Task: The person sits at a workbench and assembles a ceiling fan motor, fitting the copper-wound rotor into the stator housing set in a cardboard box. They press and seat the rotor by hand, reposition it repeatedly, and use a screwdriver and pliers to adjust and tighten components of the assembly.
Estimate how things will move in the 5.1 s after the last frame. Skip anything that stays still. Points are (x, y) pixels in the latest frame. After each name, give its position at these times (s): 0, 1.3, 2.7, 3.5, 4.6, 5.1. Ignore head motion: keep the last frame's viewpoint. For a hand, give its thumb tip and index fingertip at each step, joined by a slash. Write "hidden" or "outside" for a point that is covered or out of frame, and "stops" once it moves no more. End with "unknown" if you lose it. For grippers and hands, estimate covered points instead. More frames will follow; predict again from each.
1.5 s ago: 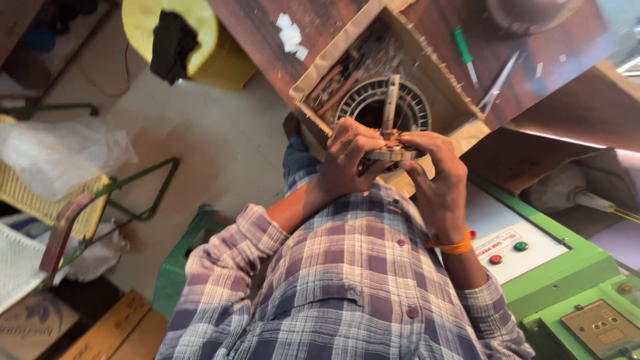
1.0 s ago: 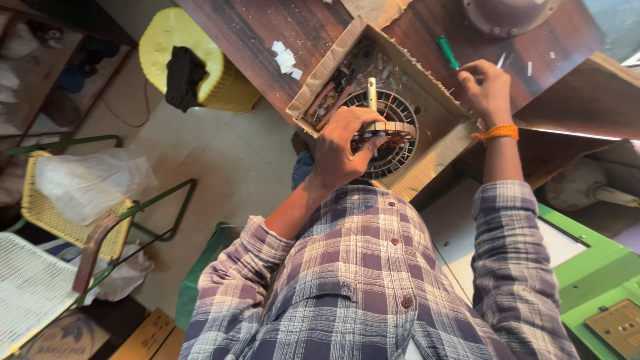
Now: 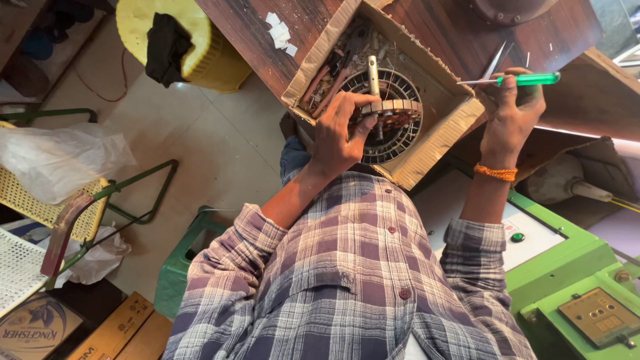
copper-wound rotor with shaft: (388, 111) (392, 144) (392, 119) (389, 118) (389, 120) (380, 122)
short green-handled screwdriver: (515, 80) (444, 176) (459, 110) (468, 125) (551, 103) (465, 156)
left hand: (375, 116)/(373, 100) (377, 161)/(387, 132) (392, 136)/(398, 103) (385, 131)/(389, 104) (390, 130)/(394, 110) (377, 132)/(378, 113)
right hand: (511, 62)/(511, 58) (425, 180)/(430, 164) (443, 112)/(458, 96) (451, 124)/(462, 110) (550, 96)/(559, 95) (448, 155)/(474, 149)

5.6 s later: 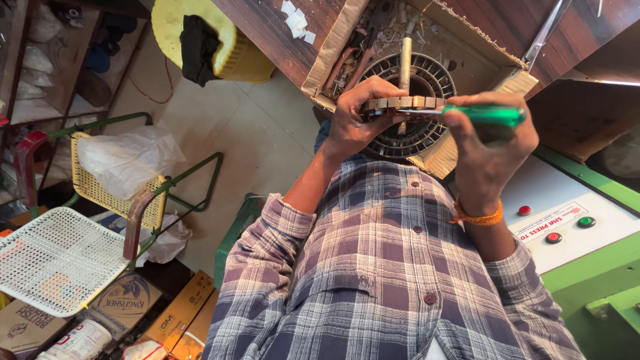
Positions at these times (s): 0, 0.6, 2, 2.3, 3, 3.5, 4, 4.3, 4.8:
short green-handled screwdriver: (468, 113) (466, 132) (418, 170) (452, 156) (482, 146) (468, 146) (463, 138) (478, 105) (452, 166)
left hand: (404, 120)/(401, 97) (408, 121)/(405, 98) (408, 120)/(413, 96) (411, 119)/(414, 94) (411, 116)/(412, 92) (410, 119)/(412, 94) (410, 120)/(411, 95) (409, 122)/(410, 99) (408, 123)/(407, 98)
right hand: (447, 109)/(469, 103) (440, 124)/(472, 120) (405, 156)/(419, 149) (429, 133)/(443, 129) (458, 129)/(474, 124) (439, 131)/(455, 126) (432, 130)/(439, 120) (450, 115)/(465, 102) (427, 150)/(443, 144)

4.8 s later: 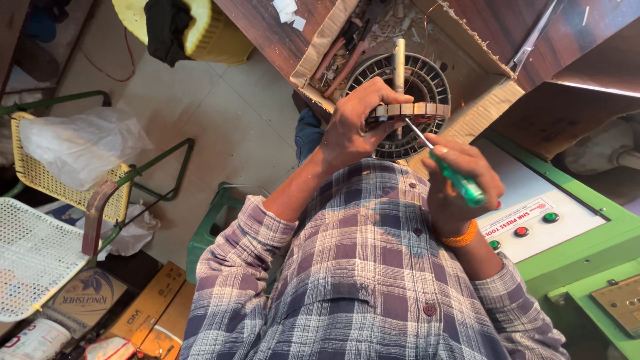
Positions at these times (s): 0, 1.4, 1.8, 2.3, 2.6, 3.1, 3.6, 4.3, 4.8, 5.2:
copper-wound rotor with shaft: (407, 112) (405, 112) (397, 116) (390, 117) (398, 116) (397, 114) (396, 114) (405, 114) (409, 114) (403, 115)
short green-handled screwdriver: (450, 171) (426, 175) (458, 131) (451, 112) (462, 149) (466, 134) (464, 134) (588, 61) (514, 37) (465, 11)
left hand: (405, 124)/(407, 99) (399, 125)/(402, 100) (393, 126)/(397, 104) (387, 127)/(392, 105) (389, 126)/(392, 104) (393, 126)/(396, 102) (394, 126)/(400, 101) (398, 126)/(409, 101) (389, 122)/(394, 89) (388, 124)/(396, 100)
right hand: (425, 154)/(442, 148) (401, 155)/(416, 150) (425, 130)/(433, 118) (427, 129)/(427, 112) (433, 143)/(443, 133) (442, 136)/(452, 123) (439, 138)/(449, 122) (566, 56)/(566, 49) outside/(518, 14) (436, 135)/(431, 93)

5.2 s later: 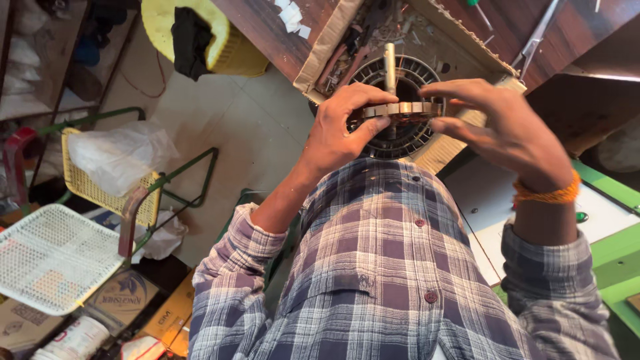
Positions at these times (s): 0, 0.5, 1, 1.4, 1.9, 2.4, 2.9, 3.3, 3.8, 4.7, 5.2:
steel scissors: (535, 41) (535, 41) (535, 41) (535, 41) (535, 41) (535, 41) (489, 107) (440, 197) (388, 164) (524, 75) (529, 52)
small white insulation paper piece: hidden hidden hidden hidden hidden hidden (272, 37) (381, 112) (389, 117) (366, 133) (402, 168)
left hand: (385, 121)/(392, 97) (399, 123)/(395, 105) (397, 119)/(400, 89) (294, 78)/(295, 67) (315, 54)/(302, 17) (286, 76)/(295, 68) (269, 34)/(268, 24) (373, 108)/(378, 98) (384, 114)/(389, 107) (354, 129)/(363, 119) (391, 169)/(395, 165)
right hand: (431, 129)/(426, 89) (414, 124)/(409, 106) (405, 117)/(389, 94) (522, 75)/(527, 76) (466, 83)/(491, 74) (494, 77)/(509, 61) (471, 115)/(500, 84) (418, 203)/(424, 171) (373, 206)/(370, 170) (495, 96)/(525, 76) (465, 166)/(457, 150)

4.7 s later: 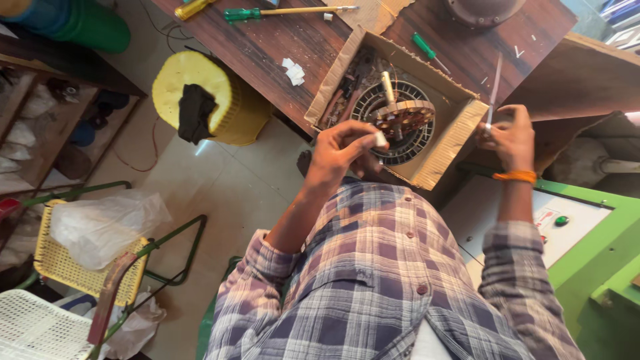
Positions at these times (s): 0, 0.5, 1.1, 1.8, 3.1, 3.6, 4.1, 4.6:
steel scissors: (493, 97) (487, 79) stops
small white insulation paper piece: (381, 140) (418, 168) (421, 150) hidden hidden hidden hidden hidden
left hand: (370, 137)/(377, 129) (408, 169)/(411, 166) (414, 149)/(415, 148) (411, 136)/(410, 130) (412, 122)/(417, 118) (404, 125)/(406, 122) (397, 141)/(396, 141) (407, 132)/(401, 129)
right hand: (475, 113)/(494, 98) (473, 155)/(465, 139) (427, 155)/(429, 150) (411, 135)/(404, 130) (415, 123)/(415, 109) (409, 128)/(413, 120) (411, 146)/(421, 142) (408, 132)/(408, 128)

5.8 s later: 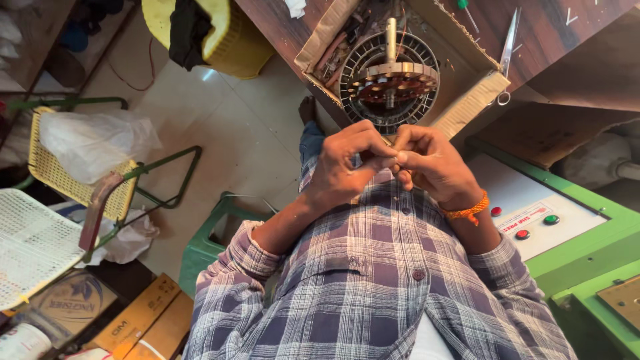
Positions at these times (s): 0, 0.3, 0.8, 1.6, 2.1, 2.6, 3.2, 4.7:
copper-wound rotor with shaft: (391, 80) (391, 80) (403, 76) (400, 77) (400, 78) (396, 78) (394, 81) (394, 114)
small white insulation paper piece: (393, 153) (434, 93) (420, 83) (412, 84) (407, 85) hidden hidden hidden
left hand: (394, 159)/(395, 153) (396, 134)/(393, 88) (407, 88)/(408, 32) (408, 91)/(409, 67) (408, 91)/(412, 65) (405, 91)/(406, 67) (403, 96)/(385, 72) (400, 130)/(380, 116)
right hand: (398, 153)/(399, 154) (436, 90)/(449, 91) (431, 87)/(427, 85) (423, 88)/(422, 83) (427, 93)/(408, 87) (407, 88)/(395, 83) (405, 93)/(419, 62) (403, 128)/(414, 95)

